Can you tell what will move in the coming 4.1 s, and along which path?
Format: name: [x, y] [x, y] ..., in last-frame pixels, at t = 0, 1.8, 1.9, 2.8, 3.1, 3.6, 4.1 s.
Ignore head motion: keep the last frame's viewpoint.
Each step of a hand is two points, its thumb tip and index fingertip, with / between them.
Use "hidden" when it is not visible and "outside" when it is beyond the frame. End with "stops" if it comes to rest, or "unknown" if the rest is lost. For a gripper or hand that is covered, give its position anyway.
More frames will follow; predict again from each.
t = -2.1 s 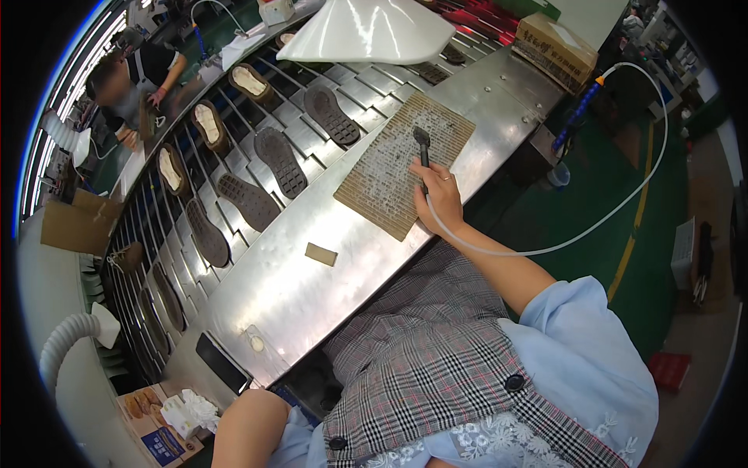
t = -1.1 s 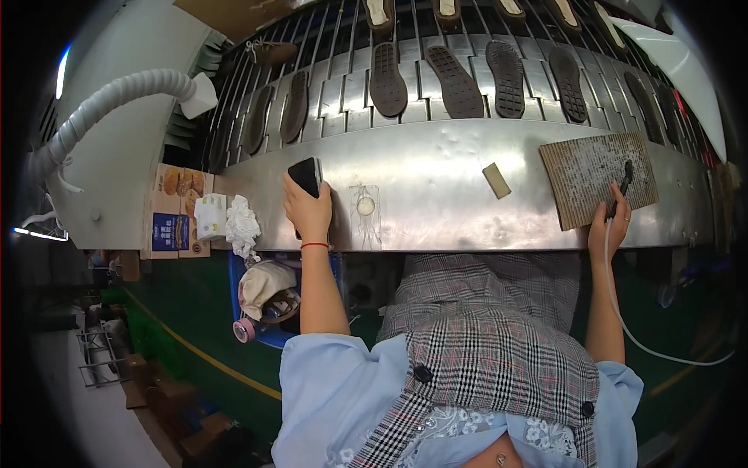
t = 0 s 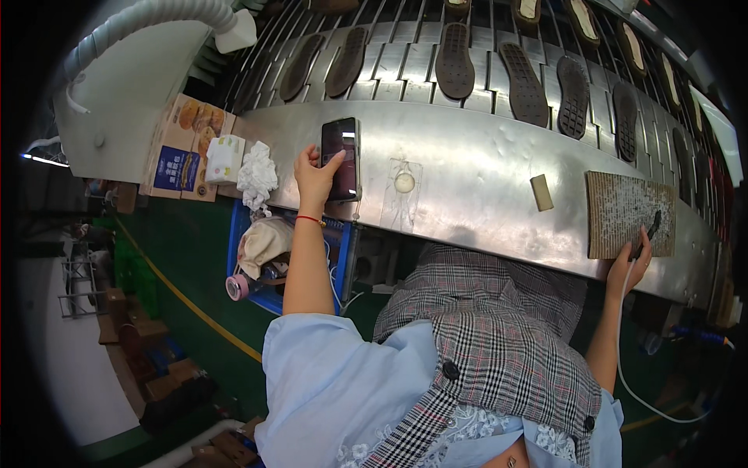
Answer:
black glue brush with hose: [646, 236] [632, 228] [625, 233] [520, 358] [536, 316] [539, 302] [538, 306]
brown rubber shoe sole: [525, 84] [529, 250] [527, 243] [481, 193] [465, 188] [480, 189] [501, 207]
left hand: [342, 154]/[314, 147] [492, 220]/[543, 227] [487, 215]/[541, 223] [400, 168]/[465, 115] [390, 158]/[451, 104] [426, 141]/[497, 117] [474, 155]/[542, 163]
right hand: [631, 244]/[644, 229] [649, 257]/[635, 230] [647, 265]/[631, 235] [524, 379]/[528, 353] [537, 373]/[536, 338] [544, 370]/[539, 338] [553, 374]/[547, 342]

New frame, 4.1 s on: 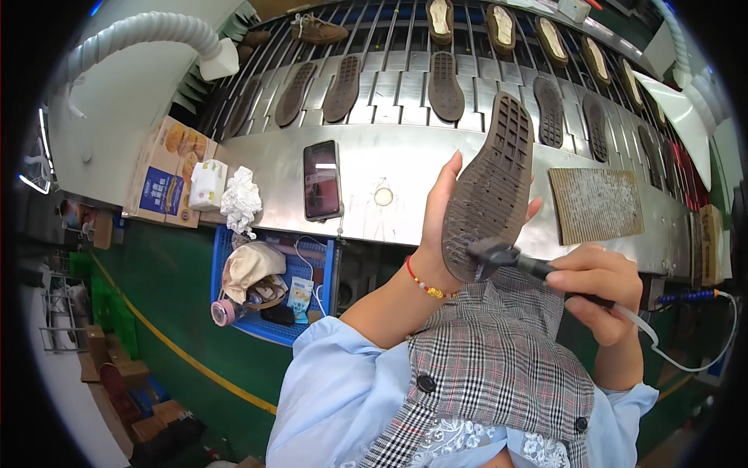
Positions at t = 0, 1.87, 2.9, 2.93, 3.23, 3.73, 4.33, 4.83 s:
black glue brush with hose: [538, 269] [567, 204] [554, 274] [545, 284] [529, 309] [516, 299] [521, 309] [553, 320]
brown rubber shoe sole: [491, 187] [484, 221] [443, 140] [441, 139] [392, 151] [391, 146] [436, 158] [489, 200]
left hand: [458, 155]/[517, 155] [480, 220]/[510, 223] [444, 175]/[476, 142] [439, 175]/[474, 139] [385, 175]/[422, 119] [337, 171]/[396, 110] [395, 130]/[442, 116] [465, 149]/[522, 152]
right hand: [567, 329]/[554, 298] [608, 211]/[581, 201] [555, 314]/[565, 280] [552, 318]/[564, 284] [537, 330]/[548, 299] [526, 335]/[530, 309] [538, 352]/[536, 327] [583, 347]/[569, 337]

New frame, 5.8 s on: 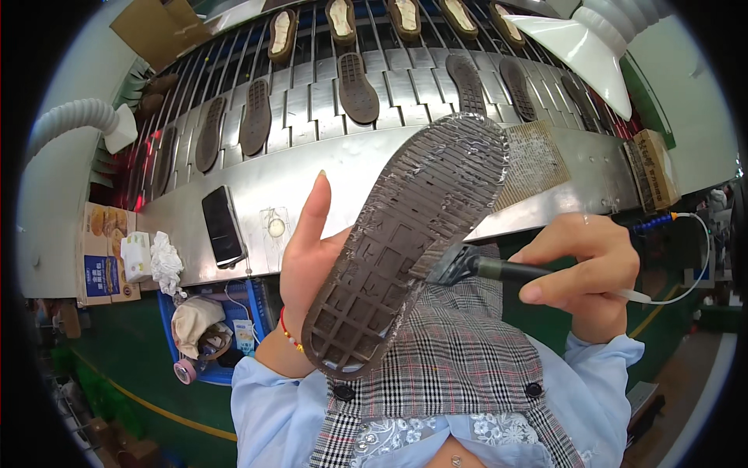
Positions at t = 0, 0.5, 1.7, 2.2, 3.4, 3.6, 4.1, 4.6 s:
black glue brush with hose: [508, 271] [515, 220] [509, 163] [499, 167] [406, 314] [393, 348] [400, 340] [409, 294]
brown rubber shoe sole: [403, 243] [410, 219] [454, 79] stops
brown rubber shoe sole: [358, 88] [358, 88] [374, 71] [381, 209] [294, 162] [285, 164] [280, 170] [331, 187]
left hand: [317, 184]/[422, 199] [315, 179]/[417, 186] [357, 74]/[361, 78] [346, 188]/[381, 162] [239, 177]/[274, 111] [226, 180]/[265, 112] [219, 182]/[261, 118] [274, 159]/[334, 122]
right hand: [548, 317]/[531, 304] [565, 270]/[545, 248] [499, 193]/[504, 173] [508, 182]/[498, 164] [435, 330]/[420, 298] [428, 347]/[410, 324] [435, 342]/[411, 320] [448, 333]/[419, 319]

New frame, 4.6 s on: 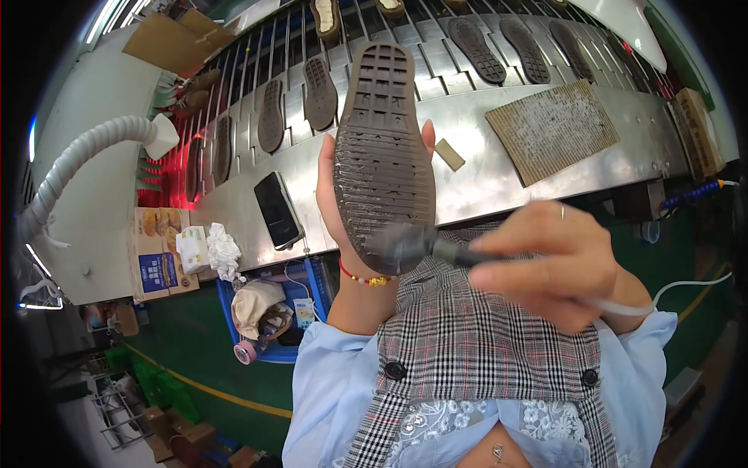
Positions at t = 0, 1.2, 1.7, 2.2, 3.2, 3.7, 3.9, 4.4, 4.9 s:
black glue brush with hose: [467, 255] [558, 227] [528, 148] [512, 175] [476, 267] [472, 295] [474, 293] [503, 303] [536, 258]
brown rubber shoe sole: [383, 158] [432, 189] [394, 158] [442, 187] [323, 132] [334, 142] [352, 143] [408, 155] [441, 176]
left hand: [324, 137]/[377, 96] [375, 159]/[427, 146] [371, 155]/[407, 131] [420, 184]/[467, 172] [298, 176]/[347, 108] [277, 159]/[333, 91] [294, 148]/[361, 91] [330, 135]/[419, 100] [348, 151]/[445, 150]
right hand: [508, 294]/[479, 279] [599, 266]/[579, 255] [587, 148]/[538, 128] [540, 169]/[514, 166] [498, 295]/[489, 263] [499, 311]/[486, 284] [503, 314]/[488, 294] [535, 311]/[520, 304] [579, 290]/[563, 282]

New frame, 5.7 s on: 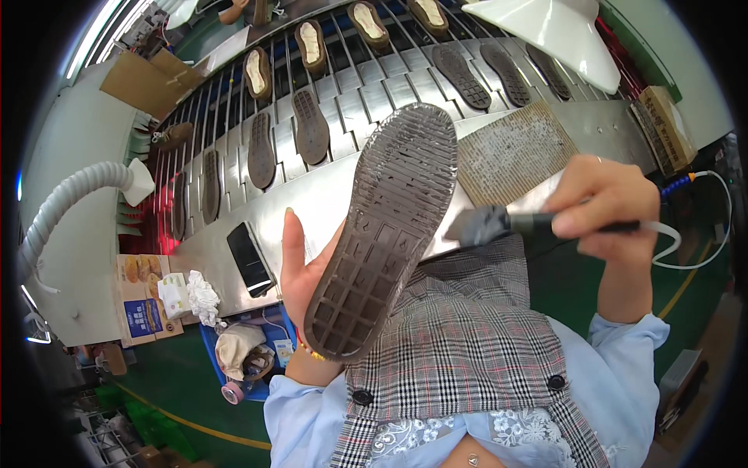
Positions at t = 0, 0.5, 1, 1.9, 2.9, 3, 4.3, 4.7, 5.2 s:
black glue brush with hose: [538, 223] [503, 155] [503, 155] [385, 294] [396, 356] [395, 356] [477, 192] [442, 216] [392, 309]
brown rubber shoe sole: [386, 232] [395, 102] stops
brown rubber shoe sole: [310, 126] [310, 126] [314, 106] [273, 216] [314, 223] [317, 222] [327, 232] [380, 249] [304, 199]
left hand: [290, 219]/[379, 200] [357, 94]/[353, 92] [305, 113]/[309, 113] [272, 240]/[274, 176] [264, 210]/[305, 162] [269, 208]/[313, 162] [292, 231]/[336, 208] [362, 246]/[399, 229] [311, 234]/[325, 180]
right hand: [577, 245]/[556, 214] [499, 181]/[496, 164] [502, 184]/[500, 163] [413, 335]/[389, 309] [436, 353]/[402, 356] [437, 342]/[403, 342] [559, 208]/[491, 172] [483, 200]/[448, 203] [417, 332]/[405, 309]

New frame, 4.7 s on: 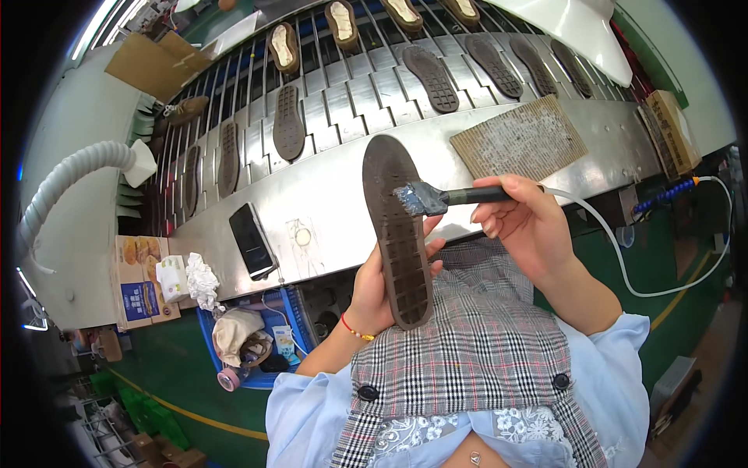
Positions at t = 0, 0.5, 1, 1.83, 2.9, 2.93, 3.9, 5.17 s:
black glue brush with hose: [470, 195] [426, 288] [437, 287] [435, 308] [507, 249] [505, 256] [521, 143] [423, 204]
brown rubber shoe sole: [399, 230] [327, 167] [282, 176] [306, 185] [415, 211] [417, 210] [394, 133] [394, 78]
brown rubber shoe sole: [289, 122] [289, 122] [289, 122] [289, 122] [289, 122] [289, 122] [289, 122] [349, 173]
left hand: [379, 228]/[417, 212] [332, 206]/[347, 153] [289, 221]/[312, 163] [270, 190]/[300, 157] [330, 181]/[425, 176] [327, 182]/[425, 178] [337, 112]/[401, 104] [321, 196]/[345, 152]
right hand: [513, 181]/[476, 183] [450, 314]/[443, 287] [464, 328]/[449, 299] [469, 325]/[443, 311] [563, 295]/[537, 285] [565, 293]/[540, 282] [519, 160]/[516, 146] [448, 218]/[424, 188]

